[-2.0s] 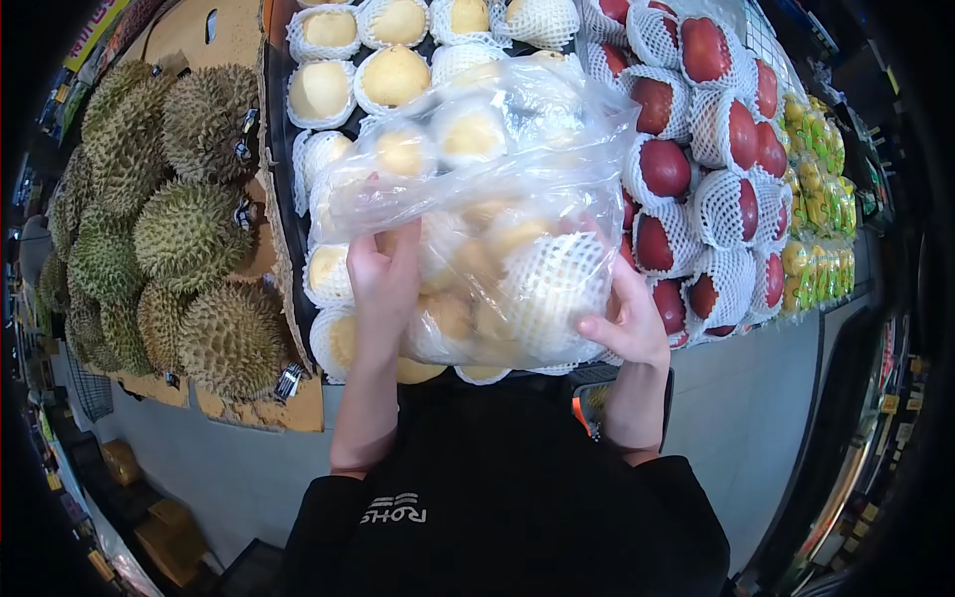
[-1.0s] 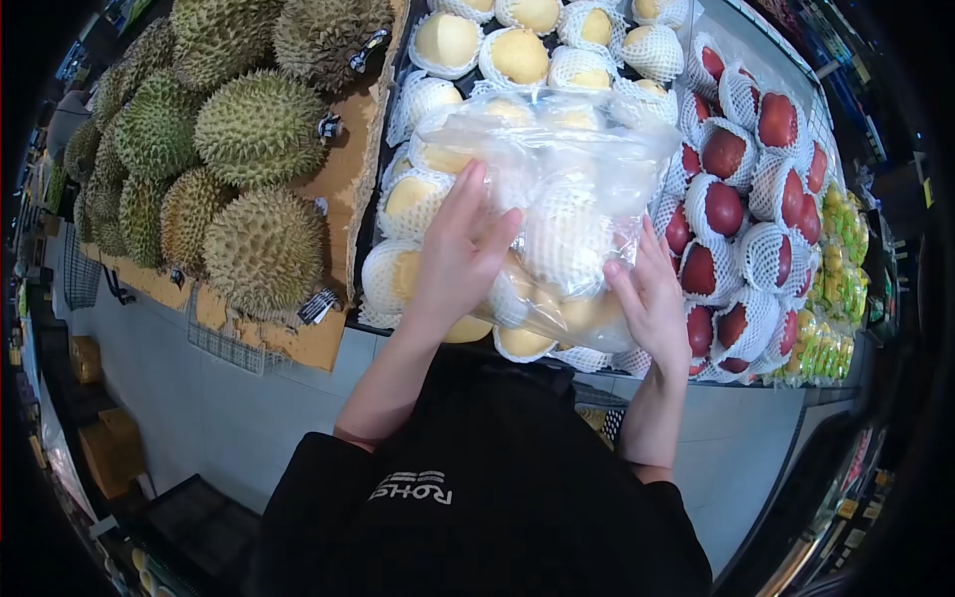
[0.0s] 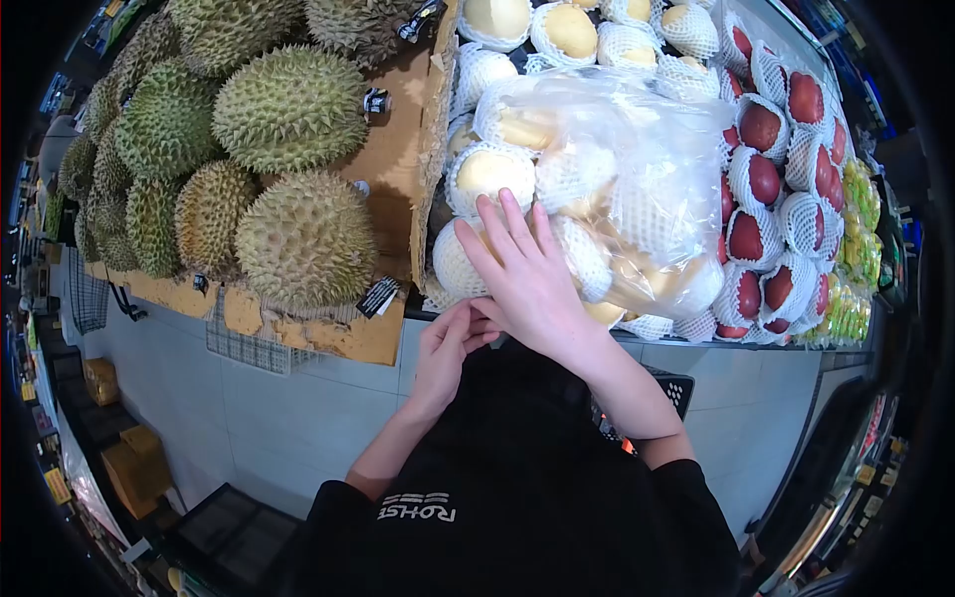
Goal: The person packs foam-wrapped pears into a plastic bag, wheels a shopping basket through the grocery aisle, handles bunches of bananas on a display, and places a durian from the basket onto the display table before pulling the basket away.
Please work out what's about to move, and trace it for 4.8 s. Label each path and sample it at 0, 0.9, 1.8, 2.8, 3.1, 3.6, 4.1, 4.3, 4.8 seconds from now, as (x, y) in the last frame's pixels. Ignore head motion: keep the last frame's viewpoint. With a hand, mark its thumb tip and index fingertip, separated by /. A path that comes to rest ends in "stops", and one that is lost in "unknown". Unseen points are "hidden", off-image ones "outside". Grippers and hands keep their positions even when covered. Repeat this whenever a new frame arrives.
yellow pear in white foam net: (461, 258) (466, 273) (521, 329) (503, 337) (502, 338) (562, 336) (784, 183) (781, 91) (665, 103)
left hand: (462, 309)/(486, 300) (433, 298)/(470, 289) (495, 393)/(465, 276) (483, 353)/(471, 286) (486, 363)/(469, 293) (513, 343)/(516, 270) (641, 121)/(626, 68) (680, 164)/(682, 158) (568, 81)/(539, 50)
right hand: (479, 298)/(466, 225) (487, 304)/(460, 250) (560, 319)/(523, 290) (548, 326)/(524, 287) (519, 373)/(530, 288) (565, 381)/(587, 282) (809, 201)/(778, 160) (801, 94)/(770, 68) (680, 99)/(650, 102)

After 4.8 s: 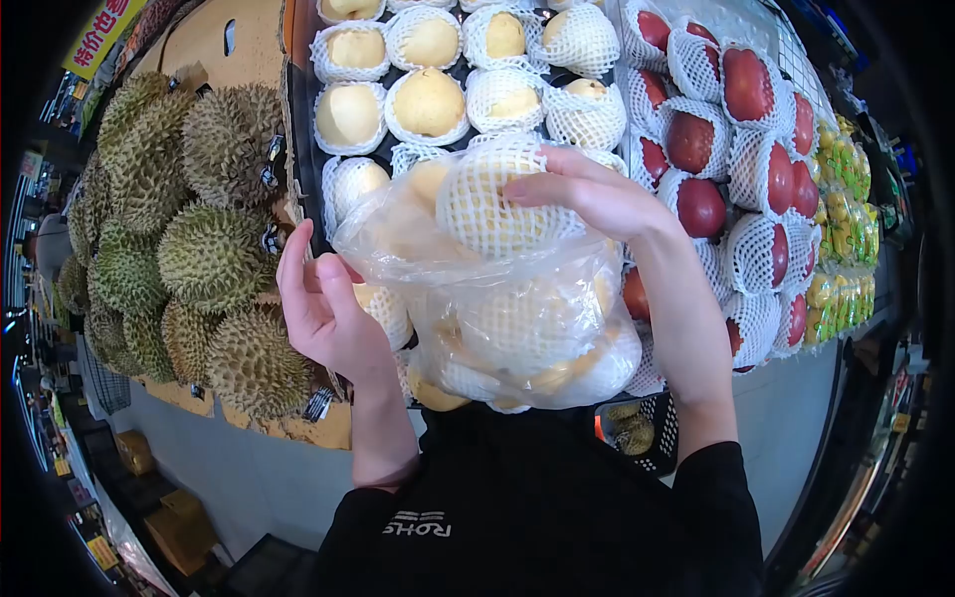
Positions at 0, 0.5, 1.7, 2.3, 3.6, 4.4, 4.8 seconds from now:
clear plastic bag of pears: (500, 306) (518, 304) (518, 285) stops
yellow pear in white foam net: (500, 199) (488, 208) (467, 205) (476, 198) stops
yellow pear in white foam net: (380, 313) (380, 313) (380, 313) (380, 313) (355, 395) (419, 440) (432, 461)
left hand: (343, 258)/(318, 224) (396, 173)/(419, 183) (367, 309)/(371, 282) (371, 371)/(368, 347) (332, 418)/(363, 345) (421, 481)/(384, 358) (431, 504)/(389, 378)
right hand: (509, 194)/(492, 193) (493, 228)/(461, 168) (470, 244)/(455, 161) (403, 401)/(392, 377) (370, 441)/(349, 386) (445, 452)/(440, 437) (467, 437)/(469, 428)

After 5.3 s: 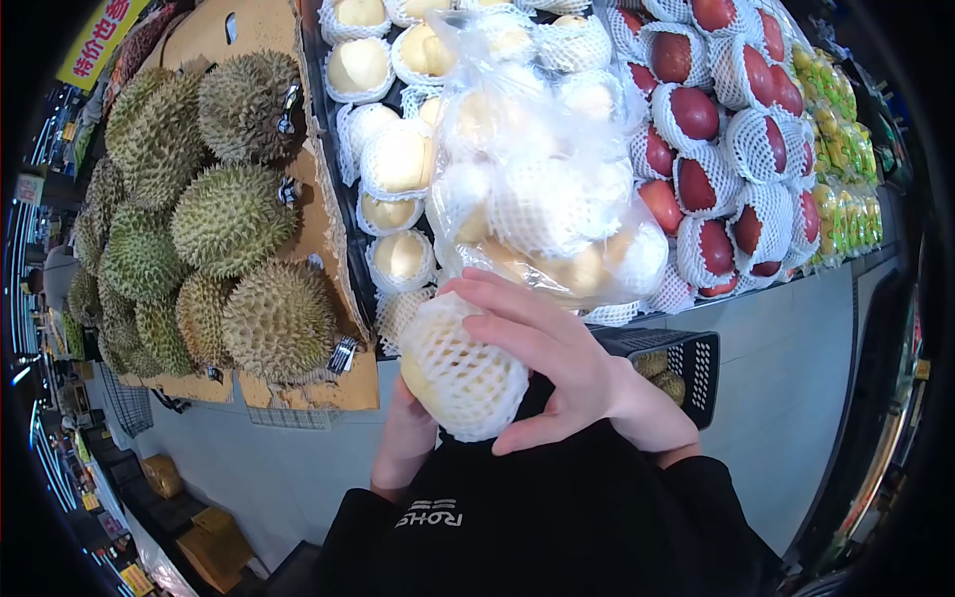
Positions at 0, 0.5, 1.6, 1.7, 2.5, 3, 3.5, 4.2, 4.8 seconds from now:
clear plastic bag of pears: (537, 187) (537, 187) (594, 190) (596, 195) (561, 199) (506, 211) stops
yellow pear in white foam net: (463, 366) (485, 325) (569, 97) (567, 101) (580, 116) stops
yellow pear in white foam net: (398, 160) (398, 160) (398, 160) (398, 160) (398, 160) (398, 160) (390, 167) (363, 198) (426, 288)
left hand: (413, 383)/(448, 296) (388, 303)/(471, 262) (606, 127)/(611, 112) (606, 118)/(612, 107) (568, 141)/(573, 121) (374, 233)/(382, 217) (352, 214)/(387, 191) (352, 239)/(330, 196) (346, 298)/(371, 245)
right hand: (489, 430)/(466, 320) (509, 363)/(510, 301) (580, 114)/(570, 87) (591, 119)/(575, 86) (588, 146)/(569, 75) (465, 181)/(458, 142) (405, 184)/(368, 119) (364, 244)/(335, 154) (398, 327)/(431, 225)

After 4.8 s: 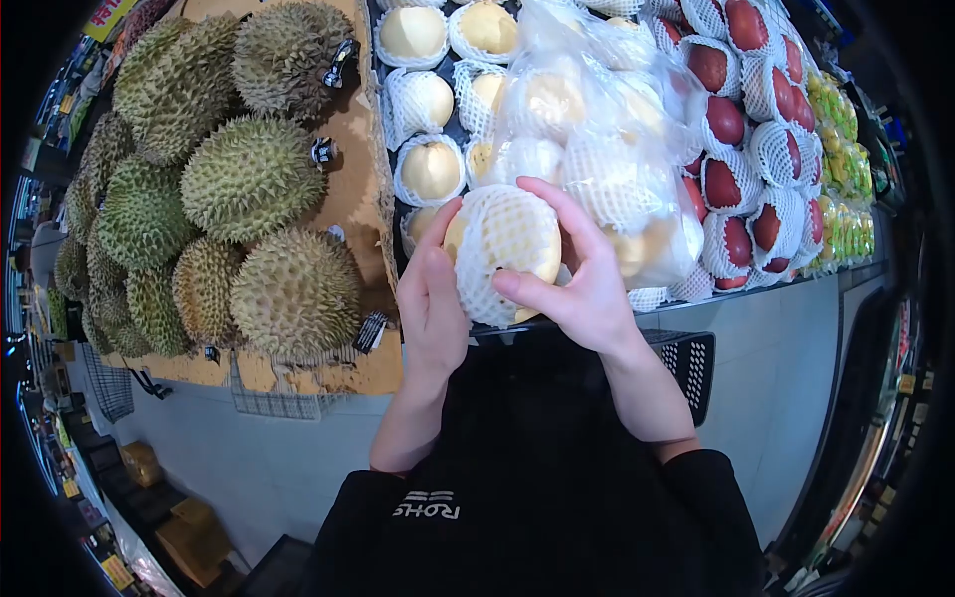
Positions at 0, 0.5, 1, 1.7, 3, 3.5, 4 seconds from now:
yellow pear in white foam net: (504, 251) (511, 267) (489, 314) (464, 330) (483, 335) (476, 334) (474, 344)
left hand: (431, 251)/(446, 201) (500, 294)/(453, 218) (455, 318)/(441, 254) (416, 332)/(432, 273) (434, 361)/(422, 295) (438, 351)/(421, 293) (444, 380)/(427, 286)
right hand: (491, 284)/(521, 185) (504, 293)/(527, 205) (488, 309)/(494, 247) (467, 308)/(460, 270) (514, 294)/(463, 293) (510, 299)/(464, 297) (490, 323)/(479, 291)

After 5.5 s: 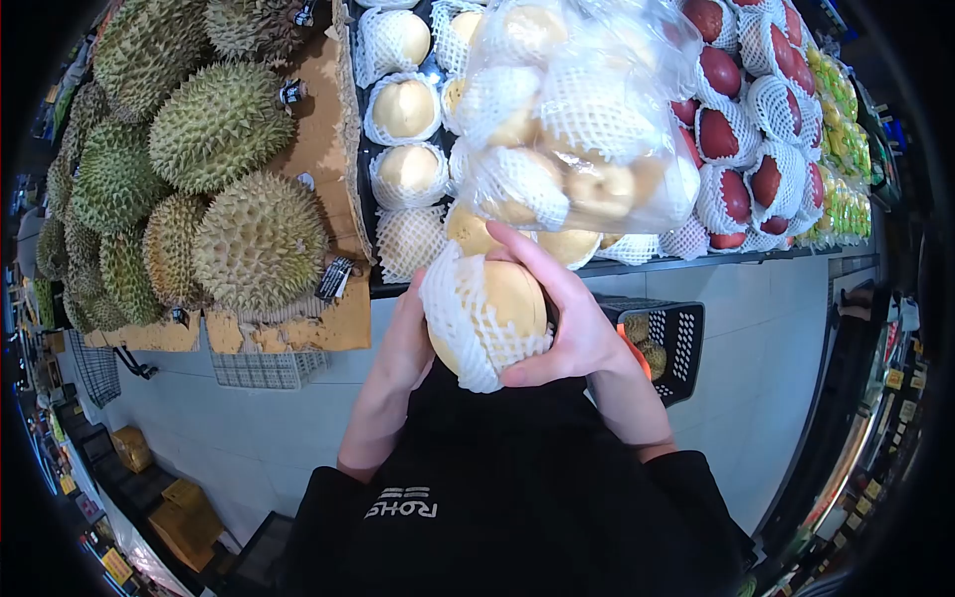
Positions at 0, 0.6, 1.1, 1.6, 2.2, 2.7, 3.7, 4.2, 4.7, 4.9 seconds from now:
clear plastic bag of pears: (582, 116) (582, 116) (582, 116) (582, 116) (582, 116) (548, 147) (557, 145) (561, 152) (553, 158) (565, 147)
yellow pear in white foam net: (485, 316) (467, 279) (425, 284) (502, 291) (671, 182) outside outside outside stops
left hand: (417, 271)/(472, 258) (477, 349)/(412, 227) (349, 272)/(404, 233) (418, 223)/(488, 223) (595, 97)/(599, 111) outside outside outside outside outside
right hand: (496, 390)/(493, 229) (489, 271)/(471, 225) (478, 304)/(472, 238) (545, 329)/(521, 231) (688, 252)/(686, 109) outside (577, 4)/outside (588, 7)/outside (584, 8)/outside (592, 4)/outside

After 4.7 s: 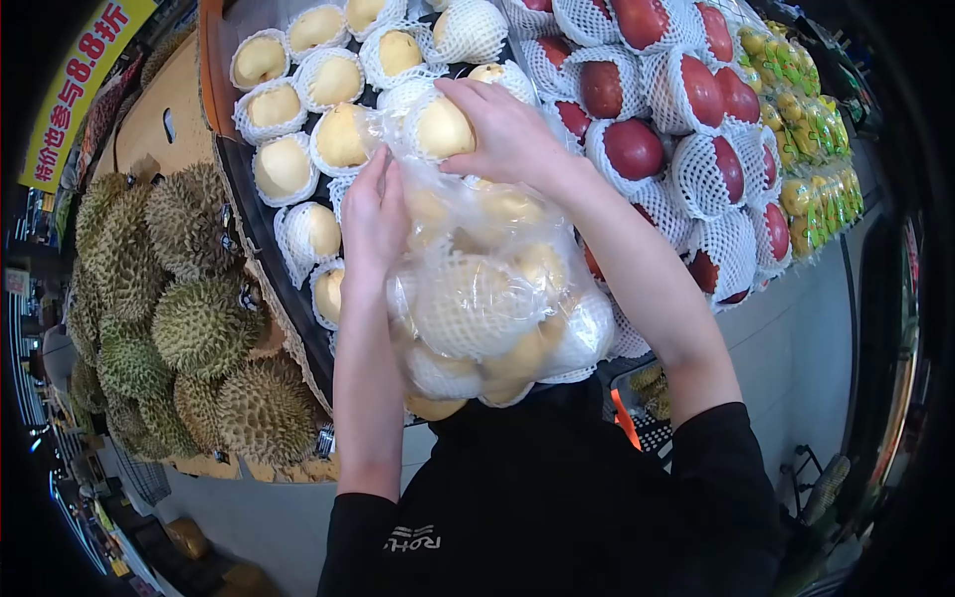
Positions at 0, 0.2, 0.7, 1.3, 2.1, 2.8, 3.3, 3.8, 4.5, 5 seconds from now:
clear plastic bag of pears: (489, 287) (496, 276) (491, 268) (489, 265) (485, 267) (476, 268) (477, 272) (475, 269) (474, 273) (469, 280)
left hand: (394, 167)/(387, 153) (392, 165)/(382, 153) (409, 380)/(375, 352) (435, 392)/(400, 360) (423, 391)/(395, 361) (442, 410)/(410, 392) (476, 344)/(428, 322) (456, 345)/(427, 322) (448, 348)/(423, 318) (457, 345)/(432, 318)
right hand: (450, 161)/(447, 82) (451, 159)/(451, 80) (563, 260)/(576, 211) (585, 305)/(589, 281) (574, 337)/(597, 302) (564, 344)/(590, 298) (565, 337)/(579, 302) (517, 298)/(542, 223) (460, 317)/(460, 259) (468, 309)/(463, 271)

